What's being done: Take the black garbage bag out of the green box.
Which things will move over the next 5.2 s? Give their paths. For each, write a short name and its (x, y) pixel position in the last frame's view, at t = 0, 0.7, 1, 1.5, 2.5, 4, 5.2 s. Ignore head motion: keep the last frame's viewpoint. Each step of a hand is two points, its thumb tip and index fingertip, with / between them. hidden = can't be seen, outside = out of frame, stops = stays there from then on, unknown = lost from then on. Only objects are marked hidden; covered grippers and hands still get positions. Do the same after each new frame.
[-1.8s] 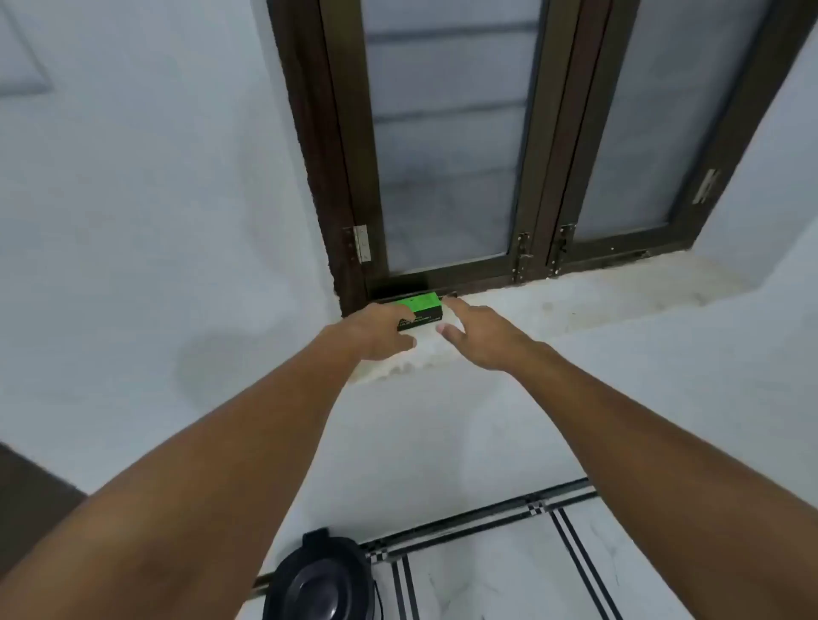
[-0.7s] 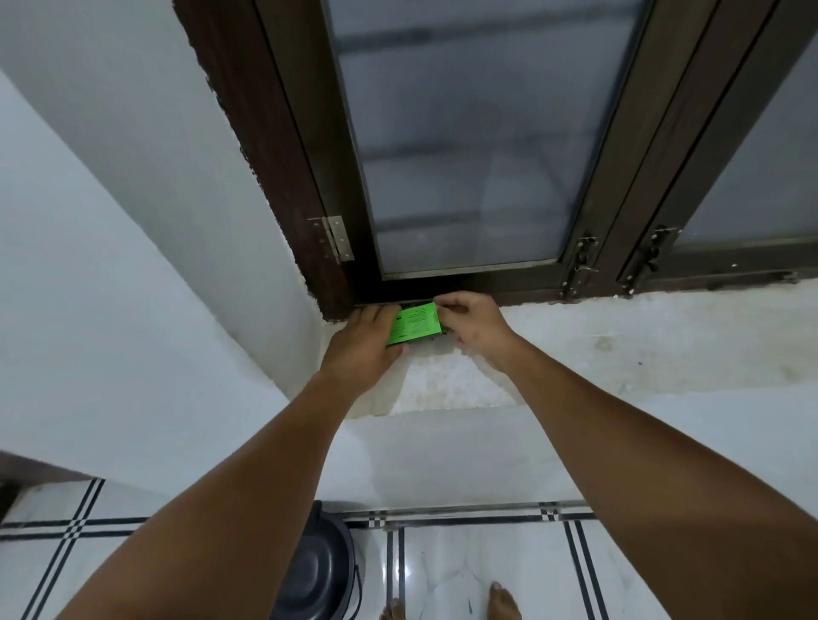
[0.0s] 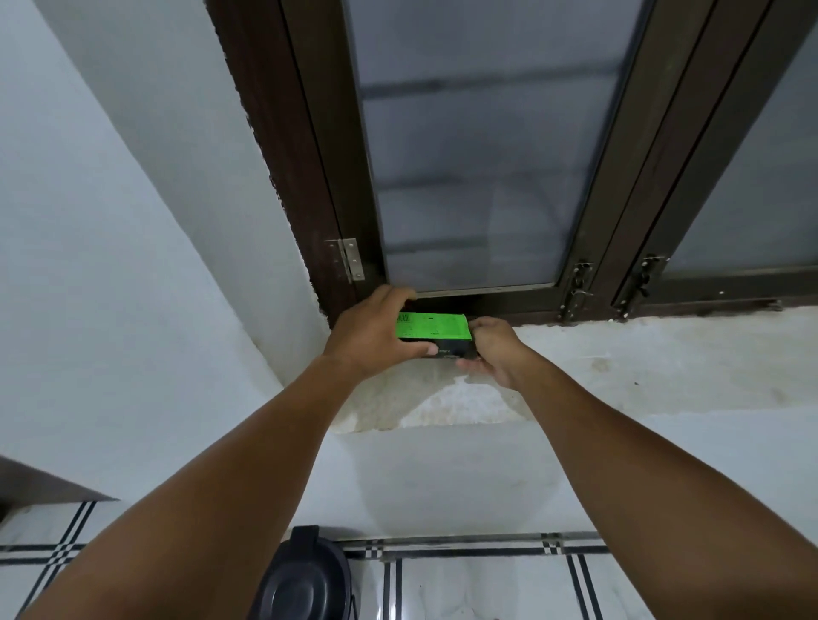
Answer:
green and black box: (424, 334) (446, 317) (449, 309) (438, 340) (416, 369) stops
roll of black garbage bags: hidden hidden hidden (499, 328) (440, 300) (405, 311) (404, 312)
left hand: (436, 346)/(416, 294) (486, 262)/(426, 276) (473, 241)/(421, 272) (439, 352)/(405, 326) (431, 325)/(422, 332) (423, 324)/(410, 286) (419, 313)/(423, 311)
right hand: (470, 334)/(455, 332) (472, 323)/(440, 346) (461, 325)/(437, 340) (520, 314)/(525, 334) (463, 299)/(477, 299) (432, 303)/(433, 309) (463, 299)/(468, 298)

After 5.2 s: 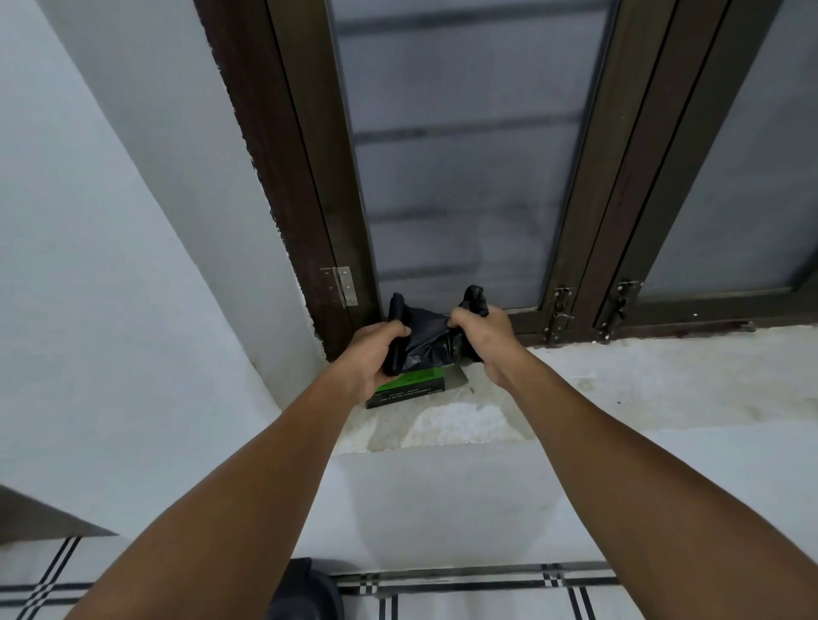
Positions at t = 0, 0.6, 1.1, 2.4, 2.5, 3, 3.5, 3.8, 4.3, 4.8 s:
roll of black garbage bags: (395, 335) (400, 337) (395, 334) (387, 342) (388, 342) (392, 339) (395, 332) (387, 337) (391, 333) (399, 359)
black garbage bag: (441, 335) (446, 339) (446, 334) (439, 351) (442, 347) (445, 343) (439, 347) (437, 347) (437, 347) (444, 368)
left hand: (410, 335)/(413, 334) (412, 328)/(423, 333) (403, 319)/(420, 327) (400, 317)/(410, 331) (407, 315)/(410, 328) (392, 326)/(403, 337) (414, 333)/(413, 330) (400, 331)/(405, 329) (386, 305)/(399, 328) (416, 347)/(410, 339)
right hand: (450, 322)/(455, 321) (447, 307)/(442, 323) (452, 327)/(453, 322) (449, 341)/(456, 344) (458, 338)/(461, 340) (485, 325)/(472, 316) (446, 342)/(453, 338) (456, 337)/(456, 336) (450, 339)/(454, 332) (432, 337)/(439, 351)

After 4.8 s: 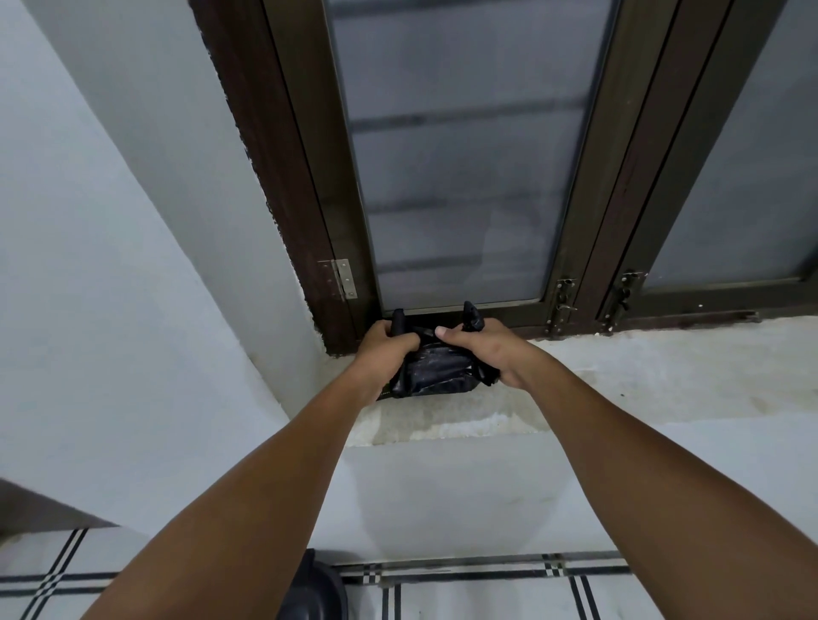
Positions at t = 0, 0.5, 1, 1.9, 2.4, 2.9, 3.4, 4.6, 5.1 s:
roll of black garbage bags: (399, 353) (402, 356) (397, 344) (396, 337) (396, 346) (388, 349) (392, 352) (379, 338) (389, 344)
black garbage bag: (445, 362) (449, 362) (442, 350) (436, 347) (452, 354) (447, 353) (454, 352) (451, 336) (446, 339)
left hand: (417, 340)/(411, 332) (424, 329)/(425, 335) (414, 321)/(413, 328) (414, 321)/(408, 326) (437, 327)/(425, 326) (424, 326)/(416, 323) (411, 335)/(414, 324) (409, 317)/(407, 319) (422, 327)/(408, 324)
right hand: (433, 330)/(439, 344) (441, 330)/(444, 338) (435, 322)/(439, 328) (435, 319)/(441, 323) (438, 325)/(439, 336) (448, 332)/(444, 333) (479, 328)/(472, 328) (458, 307)/(455, 319) (439, 322)/(443, 330)

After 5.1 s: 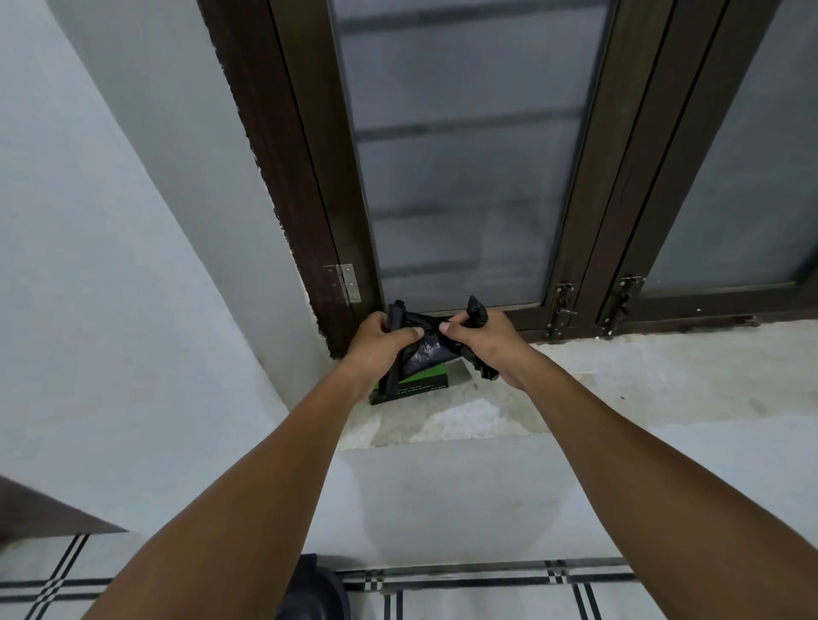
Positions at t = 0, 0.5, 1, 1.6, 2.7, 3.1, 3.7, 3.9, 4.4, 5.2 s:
green and black box: (412, 382) (412, 382) (412, 382) (412, 382) (412, 382) (412, 382) (412, 382) (414, 375) (413, 349) (413, 339)
roll of black garbage bags: (392, 346) (397, 340) (390, 350) (386, 341) (413, 365) (428, 355) (441, 339) (472, 335) (459, 335) hidden
black garbage bag: (447, 341) (448, 339) (462, 334) (459, 379) (493, 375) (499, 368) (548, 365) stops
left hand: (424, 329)/(410, 327) (421, 312)/(426, 320) (379, 318)/(377, 323) (379, 300)/(381, 315) (407, 325)/(421, 341) (428, 328)/(424, 330) (419, 355)/(402, 342) (390, 394)/(386, 359) (397, 375)/(397, 341) (396, 364)/(390, 329)
right hand: (441, 325)/(445, 333) (439, 315)/(442, 323) (470, 309)/(479, 317) (423, 363)/(440, 375) (478, 356)/(492, 339) (488, 328)/(499, 306) (462, 331)/(465, 329) (483, 338)/(484, 336) (475, 322)/(467, 317) (451, 317)/(453, 326)

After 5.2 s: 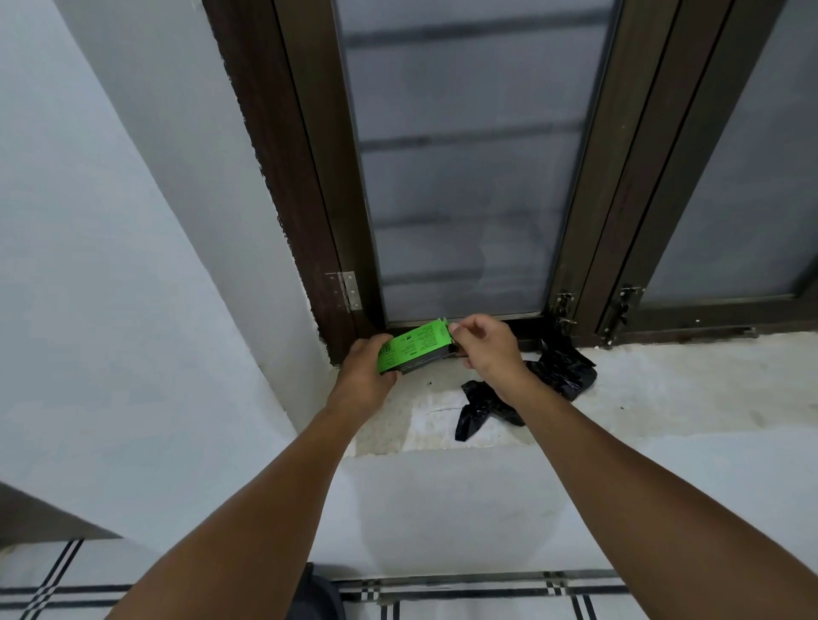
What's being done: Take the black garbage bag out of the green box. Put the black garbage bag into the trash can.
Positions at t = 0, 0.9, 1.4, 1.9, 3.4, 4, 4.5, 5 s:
green and black box: (414, 348) (408, 371) (403, 374) stops
black garbage bag: (544, 376) (544, 376) (541, 389) (544, 402) hidden outside outside outside
left hand: (396, 372)/(391, 337) (392, 379)/(382, 348) (494, 393)/(486, 377) (477, 419)/(488, 387) outside outside outside outside
right hand: (451, 325)/(453, 335) (455, 351)/(454, 366) (556, 351)/(577, 339) (536, 395)/(535, 367) outside outside outside outside

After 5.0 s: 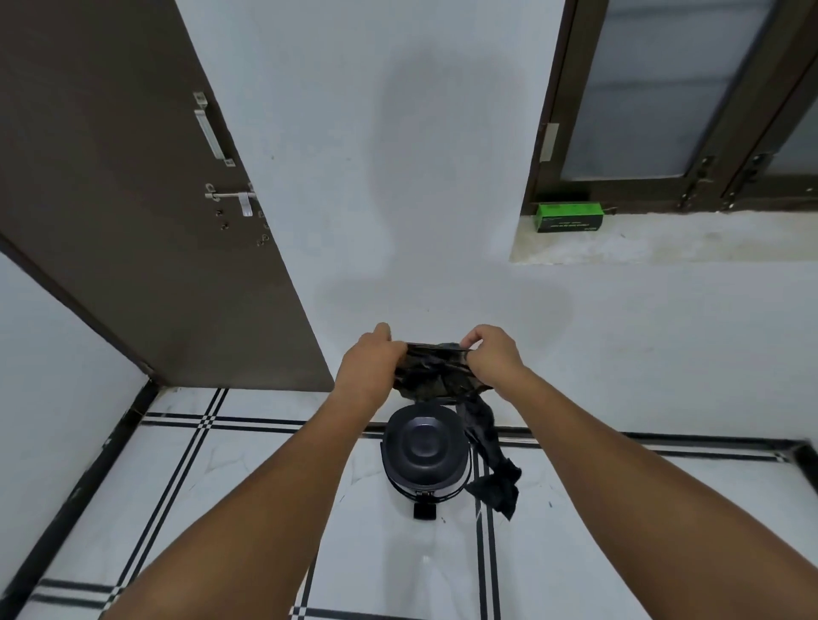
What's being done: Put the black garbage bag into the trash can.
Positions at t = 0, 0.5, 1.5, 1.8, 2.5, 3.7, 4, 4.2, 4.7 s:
black garbage bag: (445, 382) (424, 372) (385, 399) (381, 401) (388, 389) (378, 442) (382, 475) (388, 471) (406, 459)
left hand: (381, 364)/(390, 362) (366, 349)/(379, 340) (306, 367)/(329, 357) (331, 363)/(342, 364) (341, 376)/(340, 388) (352, 451)/(362, 449) (359, 483)/(362, 480) (364, 472)/(367, 474) (372, 451)/(372, 444)
right hand: (477, 357)/(465, 350) (419, 355)/(440, 358) (441, 367)/(432, 361) (394, 371)/(424, 381) (441, 386)/(435, 387) (396, 430)/(396, 434) (416, 437)/(409, 450) (424, 436)/(415, 451) (435, 465)/(449, 459)

